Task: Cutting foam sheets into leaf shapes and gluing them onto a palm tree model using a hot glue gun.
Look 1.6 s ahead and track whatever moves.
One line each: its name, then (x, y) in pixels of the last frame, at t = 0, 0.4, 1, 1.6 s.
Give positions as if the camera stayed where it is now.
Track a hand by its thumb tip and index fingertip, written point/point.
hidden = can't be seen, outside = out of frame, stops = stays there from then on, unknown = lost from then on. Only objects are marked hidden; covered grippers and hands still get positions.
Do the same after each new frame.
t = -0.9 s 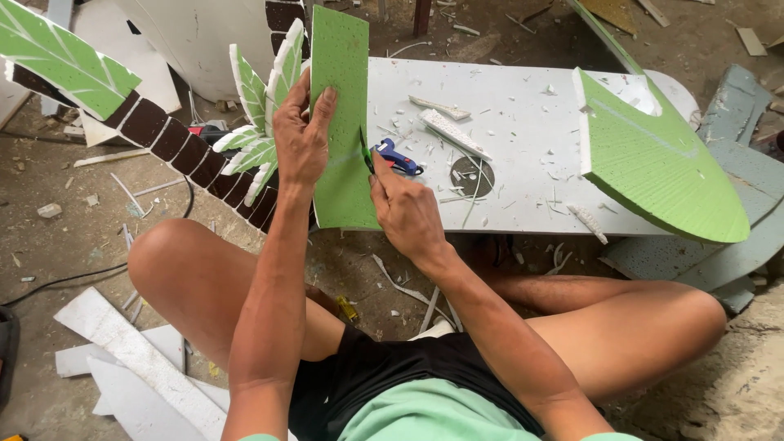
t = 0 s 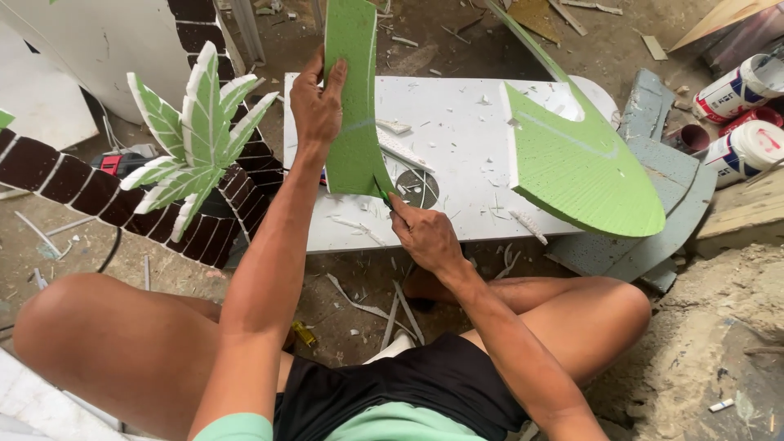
green foam sheet piece: (353, 100) (360, 112) (355, 114) (337, 164)
green utility knife: (388, 200) (394, 213) (435, 174) (456, 162)
thin green foam offcut: hidden hidden (379, 146) (396, 182)
left hand: (344, 65)/(329, 44) (353, 81)/(338, 65) (347, 79)/(345, 60) (358, 144)/(366, 125)
right hand: (397, 217)/(390, 195) (407, 231)/(400, 213) (422, 197)/(421, 186) (439, 165)/(438, 172)

